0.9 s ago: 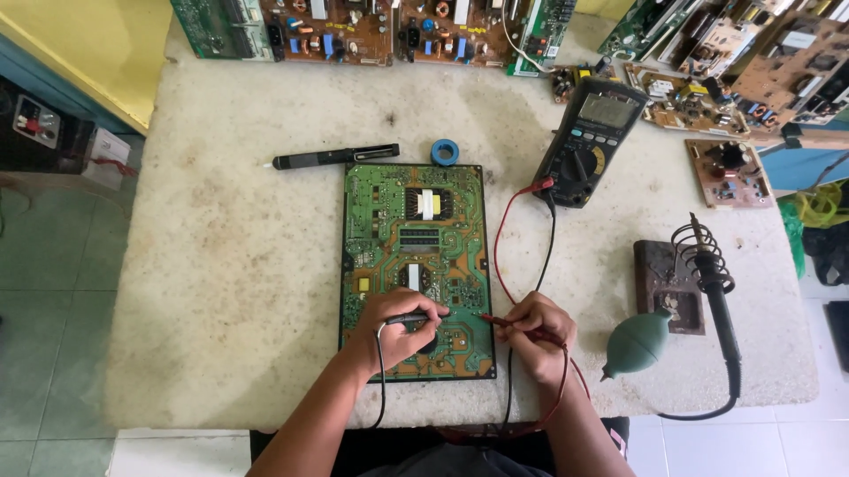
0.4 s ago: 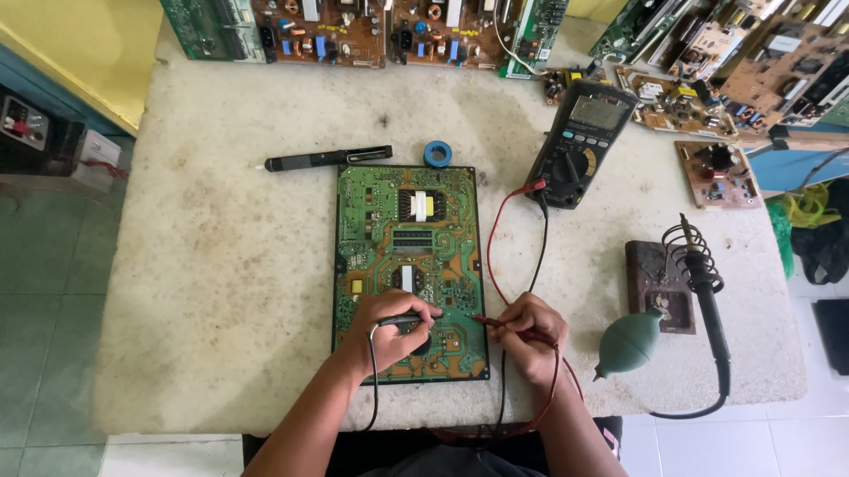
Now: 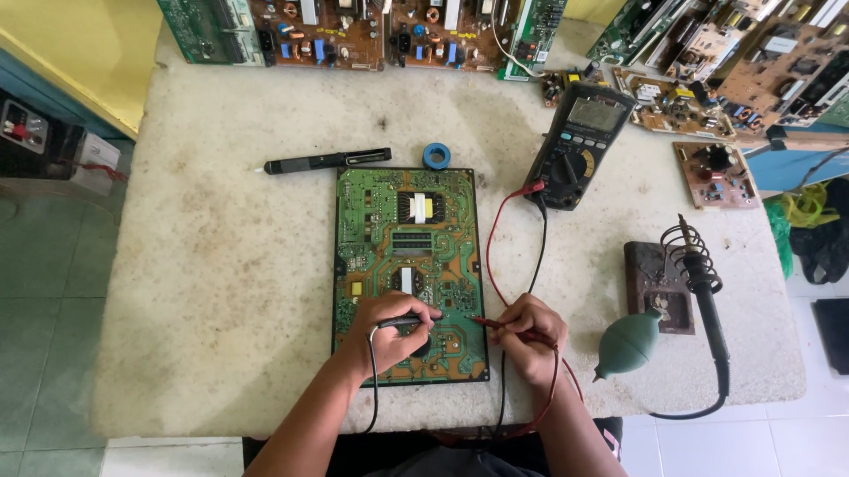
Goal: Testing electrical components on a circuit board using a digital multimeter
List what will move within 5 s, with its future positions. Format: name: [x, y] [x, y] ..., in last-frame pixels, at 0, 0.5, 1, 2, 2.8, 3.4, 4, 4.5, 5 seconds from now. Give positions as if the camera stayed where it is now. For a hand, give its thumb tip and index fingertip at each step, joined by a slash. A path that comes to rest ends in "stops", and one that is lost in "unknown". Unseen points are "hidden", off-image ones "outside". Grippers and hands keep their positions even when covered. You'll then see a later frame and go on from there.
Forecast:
black multimeter probe: [403, 321] [403, 320] [403, 321] [402, 321] [296, 288] [296, 288] [295, 288] [295, 288] [257, 287]
red multimeter probe: [509, 329] [509, 329] [509, 328] [508, 328] [509, 329] [509, 328] [509, 328] [510, 328] [528, 301]
left hand: [430, 325]/[427, 325] [430, 326]/[427, 325] [429, 325]/[428, 325] [429, 327]/[428, 325] [324, 280]/[319, 281] [326, 279]/[322, 282] [329, 280]/[321, 284] [330, 281]/[322, 283] [276, 281]/[265, 276]
right hand: [499, 329]/[508, 335] [499, 329]/[508, 335] [499, 329]/[508, 336] [499, 328]/[509, 335] [506, 329]/[518, 343] [502, 329]/[517, 342] [500, 329]/[509, 334] [501, 329]/[510, 334] [524, 303]/[527, 300]

